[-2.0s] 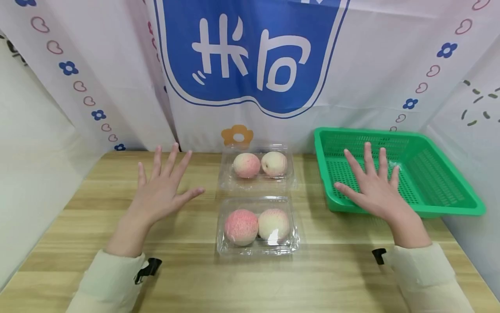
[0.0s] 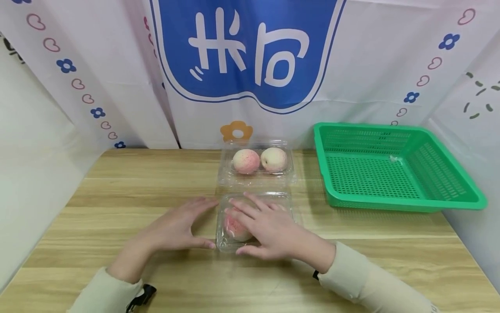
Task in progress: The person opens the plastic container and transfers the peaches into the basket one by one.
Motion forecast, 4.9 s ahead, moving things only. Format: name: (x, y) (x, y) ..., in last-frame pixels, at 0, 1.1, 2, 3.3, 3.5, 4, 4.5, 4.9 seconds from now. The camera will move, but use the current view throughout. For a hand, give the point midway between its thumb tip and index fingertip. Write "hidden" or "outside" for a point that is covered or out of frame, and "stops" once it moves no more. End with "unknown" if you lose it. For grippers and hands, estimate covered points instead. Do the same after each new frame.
left hand: (211, 221) (216, 227) stops
right hand: (224, 230) (223, 232) (225, 232) (270, 226) (272, 225) (275, 226) stops

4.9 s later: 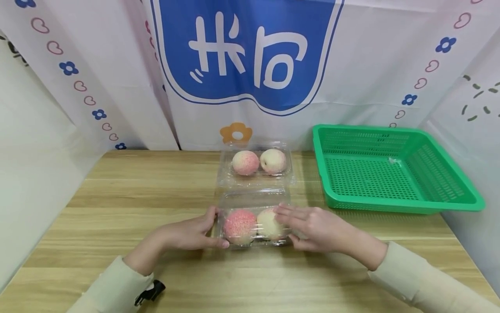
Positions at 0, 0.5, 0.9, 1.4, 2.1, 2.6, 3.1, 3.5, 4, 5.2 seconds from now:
right hand: (276, 226) (277, 223) (278, 219) (279, 202) (281, 174) (280, 160) (280, 156) (294, 158) (315, 159) (264, 218)

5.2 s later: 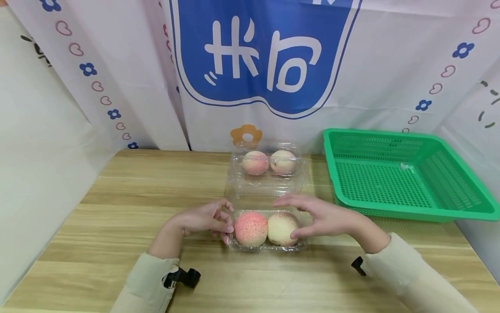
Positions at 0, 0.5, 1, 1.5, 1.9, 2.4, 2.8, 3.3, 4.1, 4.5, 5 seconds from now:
pale yellow peach: (284, 229) (284, 229) (283, 231) (282, 230) (283, 231) (284, 228) (286, 223) (290, 216) (310, 197) (327, 187) (350, 172)
right hand: (275, 220) (273, 229) (273, 230) (273, 232) (272, 232) (273, 230) (275, 224) (281, 215) (300, 197) (318, 185) (342, 171)

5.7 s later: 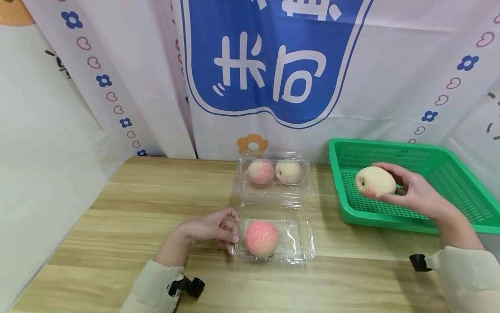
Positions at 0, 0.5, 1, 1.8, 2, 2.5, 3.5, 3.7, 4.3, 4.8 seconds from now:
pale yellow peach: (376, 183) (382, 187) (382, 191) (380, 199) stops
right hand: (366, 181) (373, 183) (374, 188) (371, 195) (370, 195) (369, 197) (371, 191) (370, 187) (361, 175) (351, 173)

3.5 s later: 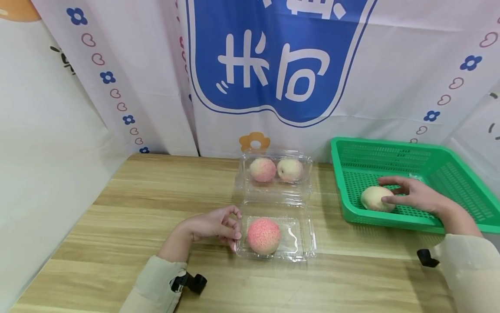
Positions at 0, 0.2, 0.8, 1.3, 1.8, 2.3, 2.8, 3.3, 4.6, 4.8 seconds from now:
right hand: (372, 190) (371, 186) (363, 173) (353, 172) (340, 173) (323, 181) (299, 192) (281, 203) (258, 227) (257, 229)

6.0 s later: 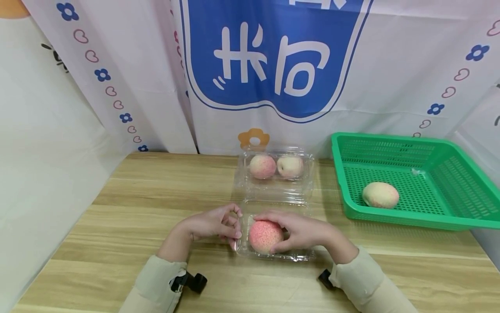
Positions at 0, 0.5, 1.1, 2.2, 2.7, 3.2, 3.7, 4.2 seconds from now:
clear plastic clamshell container: (275, 227) (275, 228) (276, 225) (269, 219) (260, 213) (246, 207) (222, 200) (207, 200)
pink peach: (266, 237) (267, 238) (270, 234) (288, 217) (303, 205) (319, 196) (343, 185) (378, 176)
left hand: (235, 227) (236, 228) (236, 225) (229, 217) (220, 214) (206, 211) (182, 205) (163, 206)
right hand: (254, 234) (255, 236) (259, 232) (278, 216) (293, 204) (311, 195) (336, 184) (371, 174)

